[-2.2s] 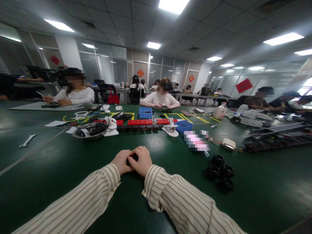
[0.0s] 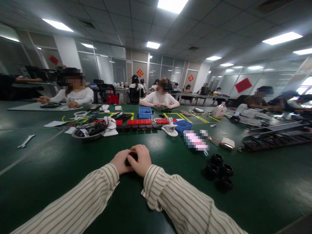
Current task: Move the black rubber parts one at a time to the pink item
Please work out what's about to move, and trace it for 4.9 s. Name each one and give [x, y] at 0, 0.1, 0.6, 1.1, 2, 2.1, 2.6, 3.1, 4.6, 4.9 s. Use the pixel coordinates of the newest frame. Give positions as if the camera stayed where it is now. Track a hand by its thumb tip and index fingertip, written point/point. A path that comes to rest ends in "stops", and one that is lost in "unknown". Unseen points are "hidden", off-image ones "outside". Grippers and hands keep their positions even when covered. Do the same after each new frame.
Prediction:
left hand: [134, 167]/[135, 154] [134, 167]/[134, 156] [132, 167]/[133, 160] [134, 166]/[133, 157] [133, 166]/[132, 158] [132, 166]/[133, 159] [133, 166]/[135, 155] [132, 166]/[133, 160] [133, 165]/[132, 157] [132, 166]/[133, 160]
right hand: [129, 156]/[130, 153] [127, 157]/[132, 152] [131, 160]/[128, 162] [127, 157]/[131, 154] [128, 157]/[131, 155] [129, 158]/[129, 157] [127, 158]/[130, 152] [130, 159]/[128, 160] [127, 157]/[132, 154] [131, 159]/[128, 160]

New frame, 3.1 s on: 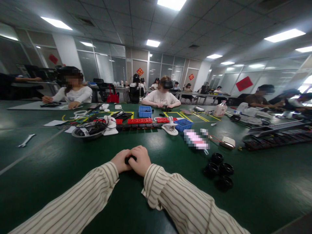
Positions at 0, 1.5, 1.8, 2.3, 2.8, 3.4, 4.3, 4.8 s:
right hand: [130, 158]/[128, 159] [128, 156]/[132, 153] [131, 158]/[128, 159] [128, 156]/[132, 152] [131, 160]/[128, 161] [129, 154]/[134, 152] [130, 157]/[130, 156] [127, 157]/[132, 153]

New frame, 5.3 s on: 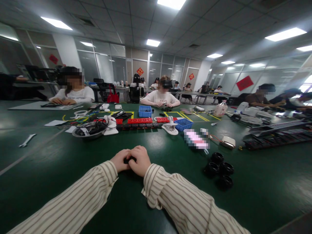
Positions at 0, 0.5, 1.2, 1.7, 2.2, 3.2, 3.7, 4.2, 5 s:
right hand: [131, 159]/[128, 160] [128, 156]/[132, 154] [129, 154]/[133, 152] [131, 157]/[129, 153] [130, 155]/[131, 153] [131, 157]/[129, 157] [128, 155]/[133, 153] [128, 157]/[130, 153] [132, 156]/[128, 158]

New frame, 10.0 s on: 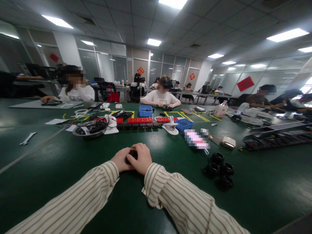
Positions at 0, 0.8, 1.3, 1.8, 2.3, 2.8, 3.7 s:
left hand: [134, 166]/[136, 152] [134, 166]/[137, 155] [133, 164]/[135, 156] [135, 166]/[134, 155] [133, 166]/[133, 160] [134, 166]/[135, 155] [134, 164]/[134, 157]
right hand: [129, 156]/[131, 151] [130, 157]/[129, 154] [130, 156]/[131, 155] [128, 155]/[133, 151] [131, 159]/[128, 160] [129, 154]/[131, 154] [131, 154]/[132, 153]

